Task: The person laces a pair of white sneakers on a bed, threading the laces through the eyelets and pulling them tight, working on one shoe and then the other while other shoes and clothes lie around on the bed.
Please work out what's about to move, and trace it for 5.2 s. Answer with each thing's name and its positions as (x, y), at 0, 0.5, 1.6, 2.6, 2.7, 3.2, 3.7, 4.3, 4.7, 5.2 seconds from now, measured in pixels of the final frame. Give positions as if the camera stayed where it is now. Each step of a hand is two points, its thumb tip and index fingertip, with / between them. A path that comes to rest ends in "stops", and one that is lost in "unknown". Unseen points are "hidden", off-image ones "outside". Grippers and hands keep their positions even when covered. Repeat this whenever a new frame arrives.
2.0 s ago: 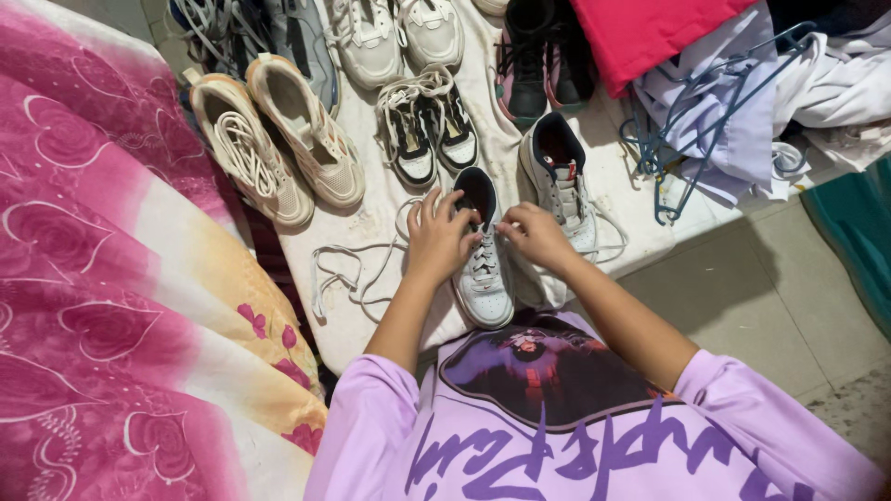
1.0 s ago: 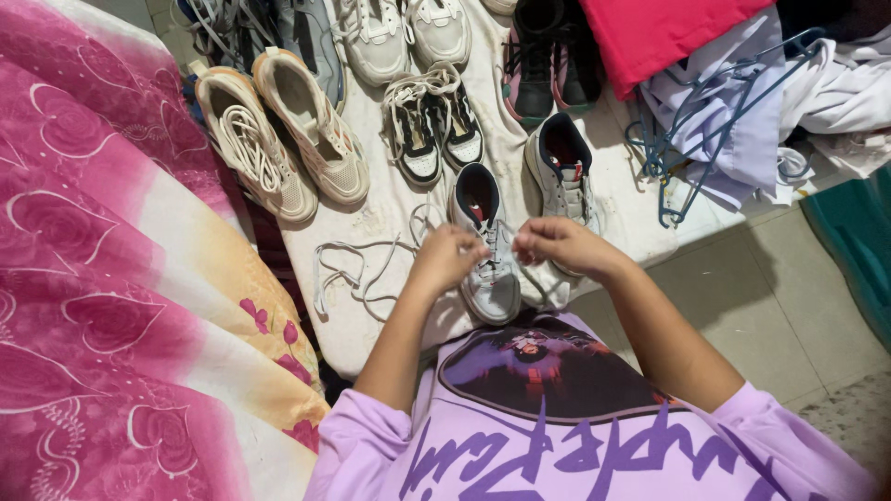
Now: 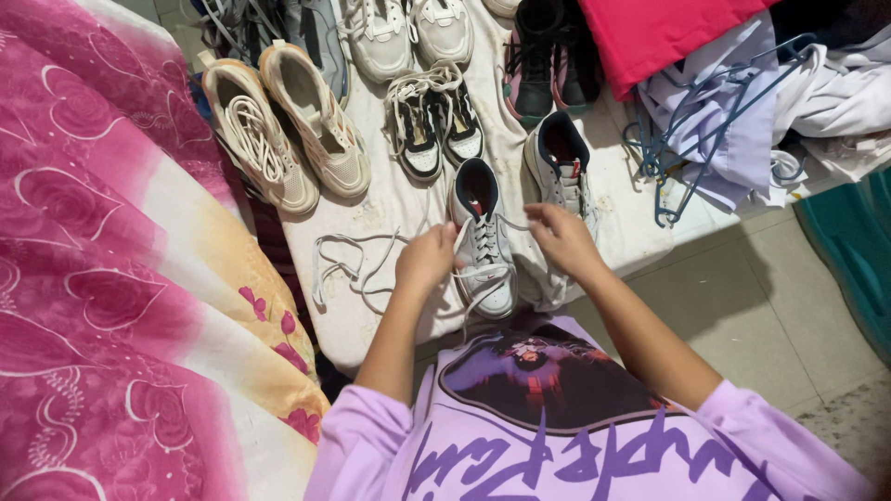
left hand: (456, 229)/(452, 239) (477, 263)/(483, 246) (493, 260)/(491, 249) (489, 257)/(491, 261) (501, 262)/(497, 268) (495, 249)/(502, 251) (488, 238)/(497, 227) (460, 237)/(462, 228) (426, 235)/(420, 235) (417, 285)/(397, 258)
right hand: (530, 223)/(526, 208) (536, 233)/(529, 248) (503, 248)/(495, 240) (545, 233)/(536, 243) (532, 248)/(520, 255) (505, 265)/(508, 252) (505, 254)/(515, 233) (515, 258)/(519, 243) (529, 222)/(534, 209) (514, 221)/(520, 216)

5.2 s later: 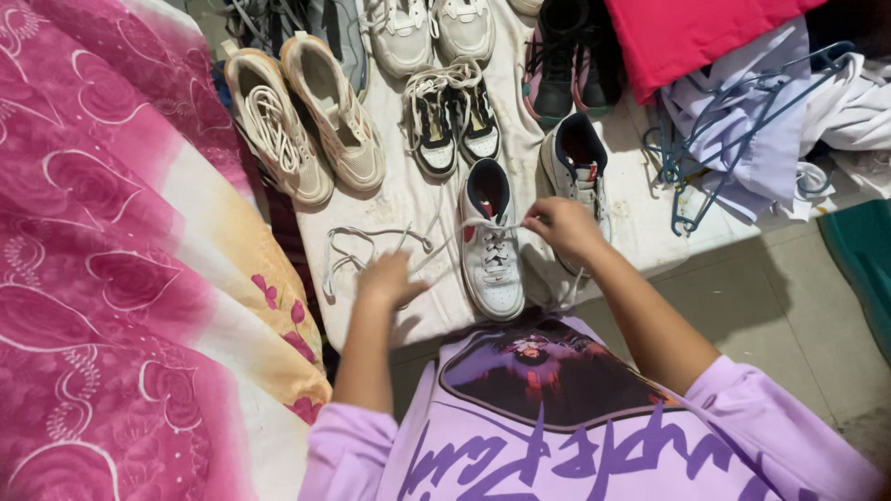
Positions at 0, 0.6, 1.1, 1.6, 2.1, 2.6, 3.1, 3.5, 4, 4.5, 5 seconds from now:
left hand: (425, 283)/(405, 256) (464, 230)/(464, 230) (454, 224)/(463, 225) (487, 223)/(490, 212) (494, 226)/(483, 214) (499, 244)/(496, 214) (492, 249)/(483, 224) (442, 227)/(450, 207) (462, 243)/(454, 239) (476, 239)/(470, 234) (467, 230)/(467, 220)
right hand: (523, 222)/(529, 217) (522, 221)/(530, 218) (545, 200)/(538, 212) (513, 210)/(497, 205) (503, 225)/(500, 223) (510, 221)/(512, 225) (502, 243)/(508, 237) (547, 201)/(545, 207) (523, 229)/(524, 230) (527, 211)/(526, 213) (537, 196)/(528, 201)

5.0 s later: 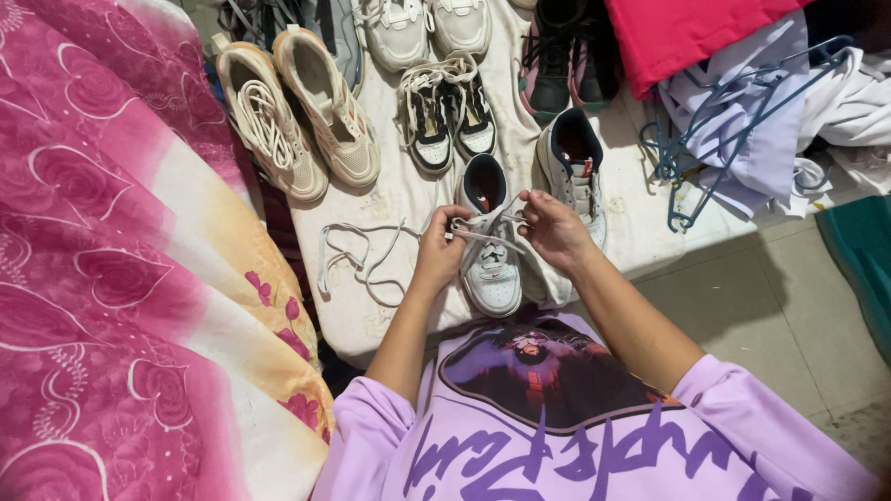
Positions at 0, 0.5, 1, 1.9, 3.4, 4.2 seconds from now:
left hand: (466, 227)/(466, 216) (443, 238)/(440, 228) (442, 242)/(447, 232) (490, 248)/(490, 239) (488, 221)/(481, 216) (487, 219)/(489, 216)
right hand: (536, 193)/(526, 198) (539, 199)/(543, 203) (540, 198)/(542, 203) (528, 204)/(523, 215) (514, 205)/(521, 204) (513, 223)/(517, 216)

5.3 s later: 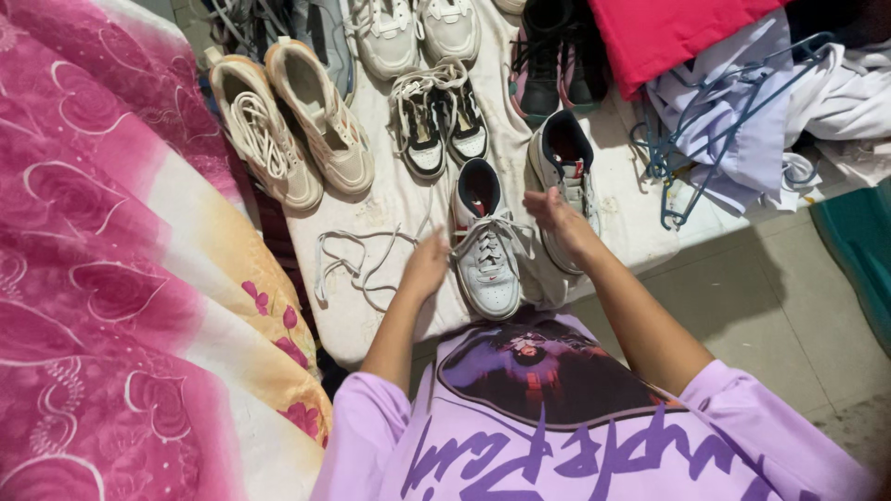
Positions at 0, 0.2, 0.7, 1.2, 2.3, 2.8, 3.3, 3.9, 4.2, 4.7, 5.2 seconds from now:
left hand: (448, 238)/(443, 222) (449, 247)/(445, 235) (485, 229)/(476, 224) (460, 231)/(462, 236) (477, 251)/(468, 239) (481, 237)/(473, 248) (475, 225)/(477, 235) (467, 236)/(471, 232) (470, 239)/(465, 239) (423, 271)/(425, 259) (426, 239)/(430, 229)
right hand: (556, 188)/(527, 196) (529, 207)/(522, 200) (501, 230)/(508, 225) (505, 223)/(505, 229) (503, 228)/(502, 234) (502, 227)/(502, 236) (504, 227)/(502, 237) (509, 228)/(510, 236) (509, 231)/(512, 233) (525, 237)/(527, 234) (513, 232)/(515, 227)

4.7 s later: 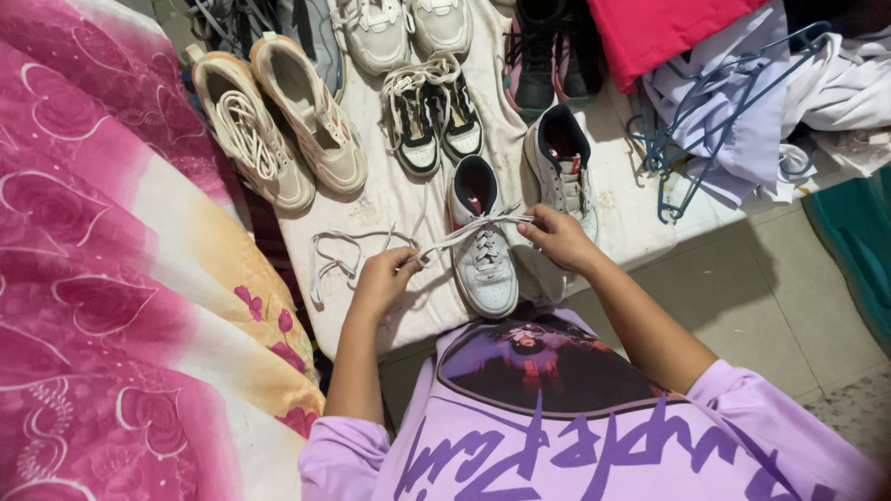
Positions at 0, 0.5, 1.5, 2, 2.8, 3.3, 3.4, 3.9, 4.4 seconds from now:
left hand: (419, 265)/(420, 253) (420, 232)/(425, 222) (479, 229)/(469, 233) (470, 218)/(478, 221) (487, 221)/(470, 210) (462, 208)/(437, 190) (478, 207)/(456, 193) (435, 234)/(417, 206) (400, 244)/(402, 236)
right hand: (521, 229)/(523, 226) (508, 225)/(510, 219) (495, 225)/(488, 232) (503, 212)/(505, 218) (501, 231)/(515, 216) (513, 205)/(519, 180) (501, 208)/(501, 188) (477, 224)/(475, 182) (478, 222)/(479, 198)

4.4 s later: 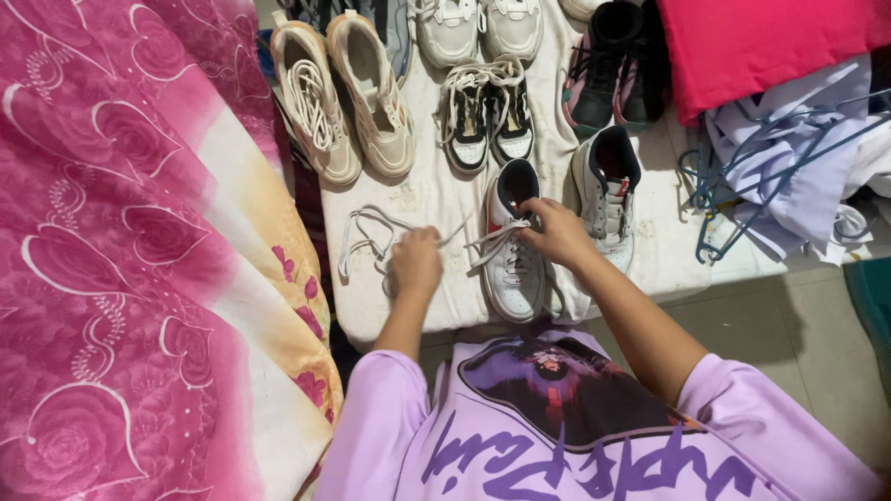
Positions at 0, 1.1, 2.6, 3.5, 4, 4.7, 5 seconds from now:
white sneaker with navy lining and white laces: (514, 245) (375, 265) (376, 277) stops
white sneaker with navy lining, partly laced: (607, 199) (607, 199) (596, 231) (573, 245) (575, 232) stops
loose white shoelace: (379, 242) (298, 266) (467, 260) stops
left hand: (431, 244)/(433, 235) (316, 255)/(301, 249) (604, 218)/(604, 200) (565, 211)/(571, 207) (597, 257)/(599, 247) (587, 226)/(598, 226) (600, 236)/(600, 230)
right hand: (517, 235)/(522, 212) (378, 244)/(375, 222) (605, 248)/(609, 243) (611, 219)/(611, 223) (640, 209)/(617, 219) (603, 239)/(596, 245) (606, 238)/(598, 243)

